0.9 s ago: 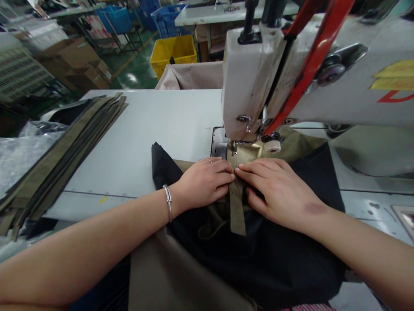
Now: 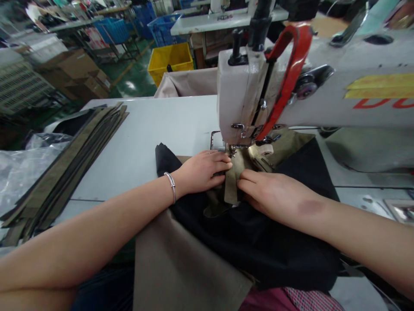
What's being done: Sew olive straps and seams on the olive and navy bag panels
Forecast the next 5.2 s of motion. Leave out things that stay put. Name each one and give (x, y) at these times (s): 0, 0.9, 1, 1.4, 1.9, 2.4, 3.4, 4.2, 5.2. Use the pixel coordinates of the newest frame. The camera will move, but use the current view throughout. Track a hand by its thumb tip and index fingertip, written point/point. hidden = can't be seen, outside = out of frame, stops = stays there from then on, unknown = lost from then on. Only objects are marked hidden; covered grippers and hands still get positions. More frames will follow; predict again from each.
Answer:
olive and navy bag panel: (249, 225) (218, 189) (231, 214) (241, 218) (243, 217) (246, 217) (245, 227) (237, 227) (240, 223)
olive strap: (232, 180) (229, 183) (230, 185) (228, 178) (240, 170) (239, 174) (230, 183) (230, 171) (231, 182)
right hand: (250, 196)/(240, 191) (241, 197)/(244, 202) (242, 196)/(246, 199) (244, 191)/(240, 191) (246, 185)/(248, 189) (247, 183)/(242, 184) (239, 203)/(235, 201) (244, 214)/(230, 200) (242, 207)/(233, 188)

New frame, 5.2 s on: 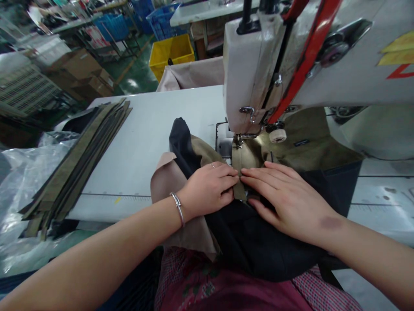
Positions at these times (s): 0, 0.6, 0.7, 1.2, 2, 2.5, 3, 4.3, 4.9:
olive and navy bag panel: (249, 216) (250, 205) (251, 204) (257, 197) (243, 193) (244, 198) (241, 194) stops
olive strap: (238, 175) (238, 167) (239, 167) (237, 164) (237, 157) (238, 163) (233, 156) (239, 155) (239, 166)
left hand: (232, 189)/(241, 182) (235, 176)/(241, 171) (235, 173)/(241, 169) (261, 243)/(254, 205) (235, 173)/(236, 166) (238, 179)/(240, 166) (240, 156)/(230, 164) (245, 156)/(231, 166) (234, 174)/(239, 171)
right hand: (251, 200)/(241, 181) (251, 185)/(240, 170) (251, 182)/(241, 167) (245, 176)/(240, 170) (246, 177)/(246, 178) (247, 176)/(247, 175) (249, 181)/(241, 170) (249, 182)/(241, 177) (250, 178)/(241, 170)

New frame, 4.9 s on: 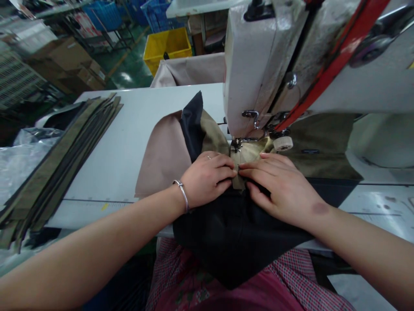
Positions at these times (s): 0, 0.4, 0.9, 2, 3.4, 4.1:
olive and navy bag panel: (241, 200) (241, 198) (240, 191) (241, 189) (241, 187) (237, 189)
olive strap: (237, 171) (237, 167) (236, 161) (236, 160) (238, 157) (235, 154)
left hand: (232, 180)/(237, 176) (233, 176)/(237, 175) (233, 167)/(237, 166) (232, 164)/(237, 162) (231, 163)/(237, 160) (219, 165)/(230, 164)
right hand: (249, 184)/(240, 176) (250, 183)/(240, 176) (251, 174)/(240, 167) (250, 170)/(240, 163) (251, 167)/(240, 163) (246, 162)/(242, 161)

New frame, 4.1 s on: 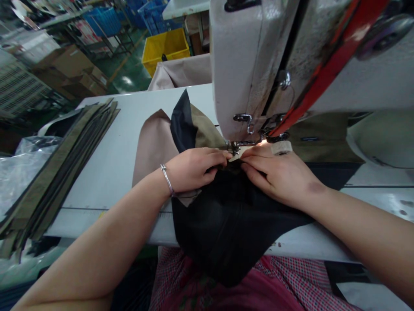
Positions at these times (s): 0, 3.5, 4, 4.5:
olive and navy bag panel: (236, 194) (257, 195) (257, 193) (259, 191)
left hand: (216, 170)/(228, 168) (229, 172)/(236, 162) (229, 170)/(236, 162) (228, 168)/(236, 161)

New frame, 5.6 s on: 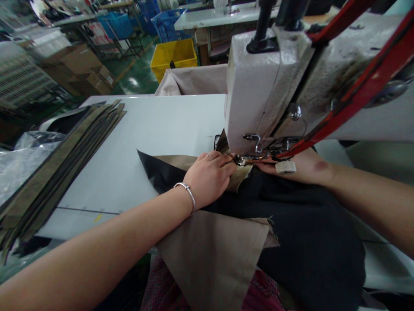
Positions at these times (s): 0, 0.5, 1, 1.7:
olive and navy bag panel: (259, 199) (257, 196) (248, 193) (261, 202)
left hand: (231, 174)/(237, 169) (231, 172)/(237, 168) (211, 147)/(219, 148) (235, 193)/(232, 192)

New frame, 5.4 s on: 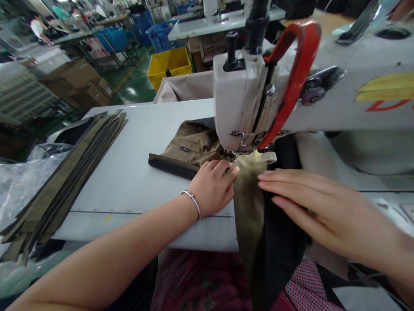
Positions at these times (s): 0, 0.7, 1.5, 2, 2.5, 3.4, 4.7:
olive and navy bag panel: (252, 190) (253, 189) (246, 179) (253, 198) (250, 187) (273, 193) (265, 195)
left hand: (234, 185)/(241, 172) (236, 185)/(242, 171) (179, 139)/(173, 138) (159, 296)/(147, 305) (223, 254)/(243, 229) (268, 251)/(256, 198) (229, 209)/(219, 206)
right hand: (277, 199)/(262, 182) (245, 183)/(238, 168) (240, 190)/(232, 182) (238, 208)/(232, 198) (252, 283)/(236, 232) (347, 183)/(352, 153) (279, 260)/(252, 244)

